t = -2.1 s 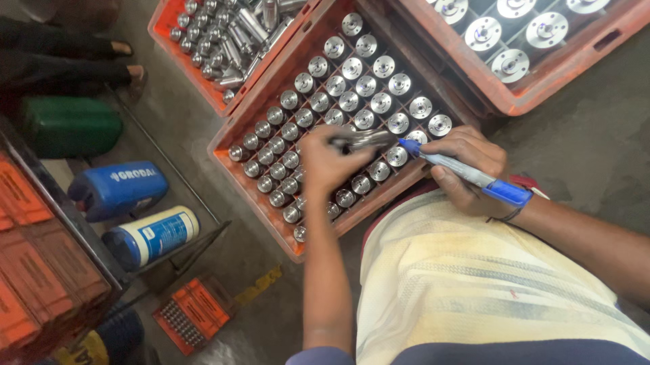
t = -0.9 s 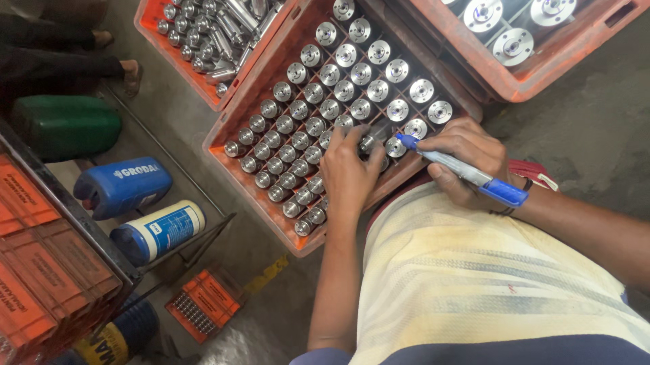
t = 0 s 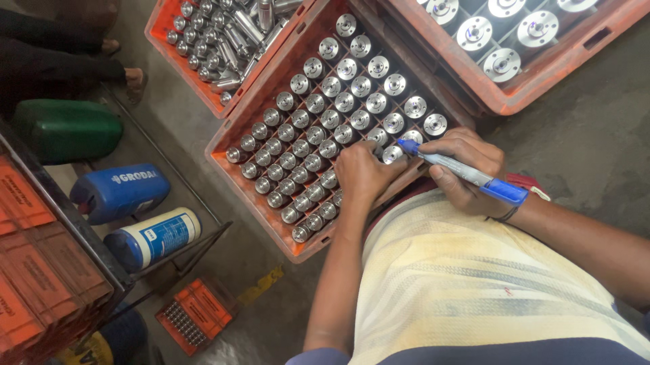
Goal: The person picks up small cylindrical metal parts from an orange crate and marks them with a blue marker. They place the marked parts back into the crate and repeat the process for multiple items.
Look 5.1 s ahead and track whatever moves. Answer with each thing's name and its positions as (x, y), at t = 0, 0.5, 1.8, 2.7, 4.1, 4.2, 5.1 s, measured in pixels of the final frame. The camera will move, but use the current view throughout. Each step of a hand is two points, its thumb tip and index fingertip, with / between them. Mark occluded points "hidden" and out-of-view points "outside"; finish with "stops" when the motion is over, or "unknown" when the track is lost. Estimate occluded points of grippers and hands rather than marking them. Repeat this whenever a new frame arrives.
blue marker: (462, 171) (430, 189) (458, 177) (456, 170) (449, 185) (448, 184) (423, 220)
steel cylinder: (393, 155) (369, 157) hidden (393, 155) stops
left hand: (403, 164)/(379, 161) (356, 136)/(375, 127) (394, 172)/(362, 169) (384, 179)/(359, 170) (371, 186)/(345, 180) (366, 185)/(344, 182) (339, 164)/(353, 157)
right hand: (433, 165)/(427, 149) (405, 187)/(398, 170) (431, 174)/(421, 158) (428, 168)/(420, 154) (420, 182)/(413, 166) (418, 183)/(411, 166) (397, 216)/(388, 205)

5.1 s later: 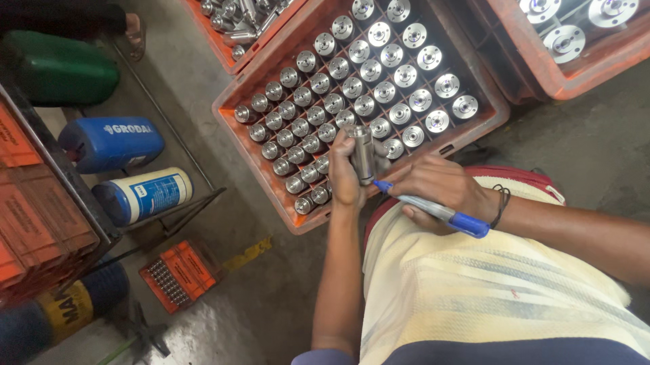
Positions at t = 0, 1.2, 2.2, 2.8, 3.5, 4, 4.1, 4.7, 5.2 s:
blue marker: (431, 208) (426, 193) (430, 184) (408, 216) (415, 192) (394, 217) (395, 207) (401, 206) (405, 197)
steel cylinder: (362, 154) (374, 159) stops
steel cylinder: hidden hidden (311, 184) (328, 176) (325, 185) stops
steel cylinder: (320, 195) (320, 195) hidden hidden (327, 192) (322, 184) (329, 178) (312, 185) (325, 191)
left hand: (350, 140)/(365, 135) (335, 143)/(352, 132) (330, 183)/(321, 169) (336, 154)/(332, 145) (338, 197)/(315, 195) (299, 170)/(323, 157) (309, 166)/(332, 154) (321, 177)/(310, 175) (322, 202)/(307, 199)
right hand: (405, 201)/(397, 188) (398, 192)/(391, 177) (399, 182)/(389, 166) (385, 215)/(373, 204) (389, 190)/(379, 174) (374, 219)/(361, 210) (371, 208)/(361, 195) (373, 209)/(364, 195) (379, 199)/(368, 184)

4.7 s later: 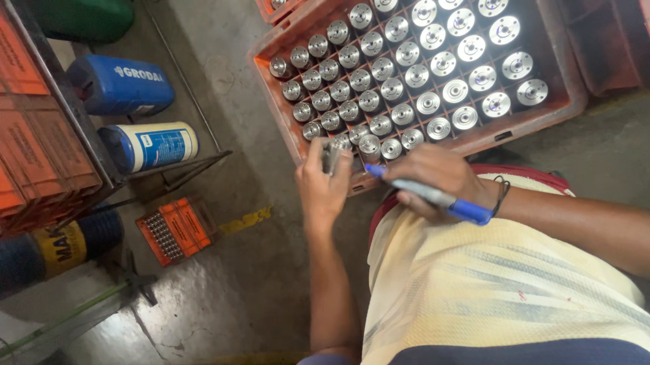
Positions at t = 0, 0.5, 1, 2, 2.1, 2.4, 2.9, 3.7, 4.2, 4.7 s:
blue marker: (429, 193) (434, 184) (420, 205) (431, 184) (432, 183) (435, 176) (404, 196) (420, 175) (431, 171) (427, 177)
steel cylinder: (336, 157) (350, 166) stops
steel cylinder: hidden (329, 174) (315, 163) (322, 178) (329, 177) stops
steel cylinder: (312, 131) (312, 131) (312, 131) (312, 131) (312, 131) (312, 131) (336, 140) (308, 139) (311, 136) (313, 133)
steel cylinder: (330, 121) (330, 121) (330, 121) (330, 121) (330, 121) (330, 121) (330, 121) (330, 121) (317, 130) (357, 143)
left hand: (344, 151)/(332, 148) (337, 178)/(323, 173) (283, 158)/(310, 141) (332, 180)/(319, 166) (327, 181)/(318, 166) (325, 143)/(301, 125) (314, 129)/(326, 115) (319, 136)/(298, 127) (332, 128)/(313, 115) (337, 124)/(355, 115)
right hand: (397, 192)/(392, 175) (405, 183)/(397, 165) (399, 201)/(388, 187) (404, 182)/(395, 165) (405, 180)/(396, 164) (407, 174)/(399, 158) (384, 196)/(372, 182) (395, 174)/(386, 158) (404, 168)/(395, 151) (399, 176)/(389, 158)

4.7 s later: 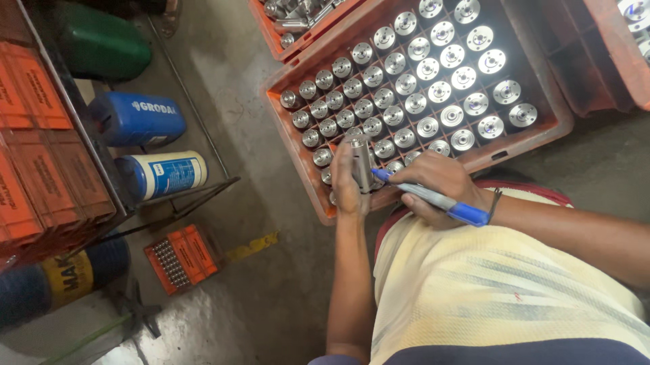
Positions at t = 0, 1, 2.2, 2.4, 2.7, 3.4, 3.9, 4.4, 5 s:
blue marker: (431, 197) (432, 197) (446, 179) (447, 177) (464, 171) (436, 201) (450, 186) (465, 171) (438, 181)
steel cylinder: (362, 165) hidden hidden hidden (336, 148) stops
steel cylinder: (346, 139) (331, 144) (339, 144) (343, 143) (351, 141) hidden hidden hidden hidden
steel cylinder: (373, 127) (373, 127) (373, 127) (373, 127) (298, 137) (369, 140) (383, 145) (366, 130) hidden
steel cylinder: (393, 116) (393, 116) (393, 116) (393, 116) (393, 116) (393, 116) (393, 116) (393, 116) (384, 129)
left hand: (342, 148)/(358, 140) (325, 141)/(321, 128) (353, 140)/(342, 136) (372, 141)/(349, 133) (327, 120)/(319, 123) (344, 117)/(369, 112) (377, 131)/(377, 120) (371, 135)/(358, 120) (363, 103)/(388, 106)
right hand: (403, 196)/(393, 179) (408, 192)/(400, 176) (421, 176)/(415, 157) (420, 173)/(415, 156) (436, 164)/(431, 148) (415, 197)/(409, 181) (424, 183)/(419, 167) (439, 164)/(435, 147) (415, 180)/(410, 167)

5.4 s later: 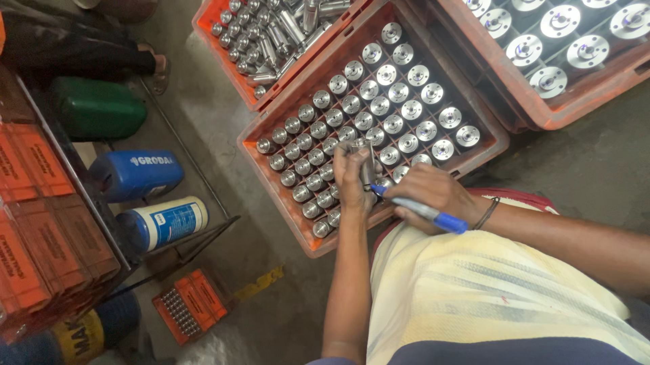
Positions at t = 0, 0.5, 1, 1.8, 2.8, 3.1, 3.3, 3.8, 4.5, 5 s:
blue marker: (418, 208) (451, 174) (430, 207) (448, 186) (445, 191) (447, 189) (460, 182) (461, 177) (460, 169) (437, 200)
steel cylinder: (364, 164) (356, 152) hidden hidden hidden hidden hidden hidden hidden hidden
steel cylinder: (375, 136) (375, 136) (357, 152) (364, 149) hidden hidden hidden hidden hidden hidden
steel cylinder: (393, 124) (393, 124) (393, 124) (393, 124) (383, 151) (387, 150) (380, 138) (385, 134) hidden hidden
steel cylinder: (380, 105) (380, 105) (380, 105) (380, 105) (380, 105) (380, 105) (380, 105) (380, 105) (369, 113) (387, 139)
left hand: (362, 149)/(357, 140) (368, 155)/(351, 141) (338, 132)/(359, 129) (376, 149)/(356, 136) (370, 131)/(390, 128) (379, 133)/(386, 132) (390, 142)/(373, 123) (380, 139)/(372, 143) (373, 116)/(359, 111) (363, 124)/(383, 114)
right hand: (399, 208)/(391, 195) (425, 170)/(419, 153) (412, 202)/(404, 187) (421, 182)/(416, 166) (421, 190)/(415, 178) (423, 187)/(418, 175) (433, 178)/(428, 160) (434, 172)/(429, 156) (435, 168)/(430, 152) (414, 196)/(406, 182)

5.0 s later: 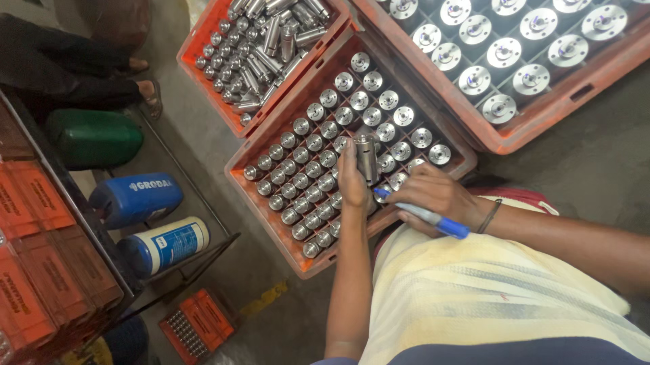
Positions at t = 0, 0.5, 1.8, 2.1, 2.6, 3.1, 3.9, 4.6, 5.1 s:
blue marker: (421, 213) (434, 192) (421, 175) (413, 190) (421, 172) (422, 164) (413, 181) (418, 170) (397, 191)
steel cylinder: (367, 159) (355, 145) hidden hidden hidden hidden hidden hidden hidden
steel cylinder: (344, 116) (344, 116) (360, 143) (359, 141) (340, 115) hidden hidden hidden hidden
steel cylinder: (328, 98) (328, 98) (328, 98) (328, 98) (328, 98) (334, 98) (353, 144) (335, 98) (335, 98)
steel cylinder: (315, 112) (315, 112) (315, 112) (315, 112) (315, 112) (315, 112) (315, 112) (321, 114) (332, 144)
left hand: (347, 141)/(367, 130) (361, 138)/(357, 141) (341, 128)/(357, 115) (347, 126)/(359, 120) (352, 106)/(323, 101) (348, 100)/(324, 96) (352, 129)/(356, 121) (337, 121)/(313, 116) (309, 129)/(335, 120)
right hand: (399, 210)/(390, 197) (410, 190)/(401, 175) (396, 175)/(389, 158) (394, 188)/(385, 176) (398, 171)/(389, 155) (400, 162)/(393, 148) (393, 179)/(385, 168) (395, 168)/(386, 154) (377, 188)/(365, 179)

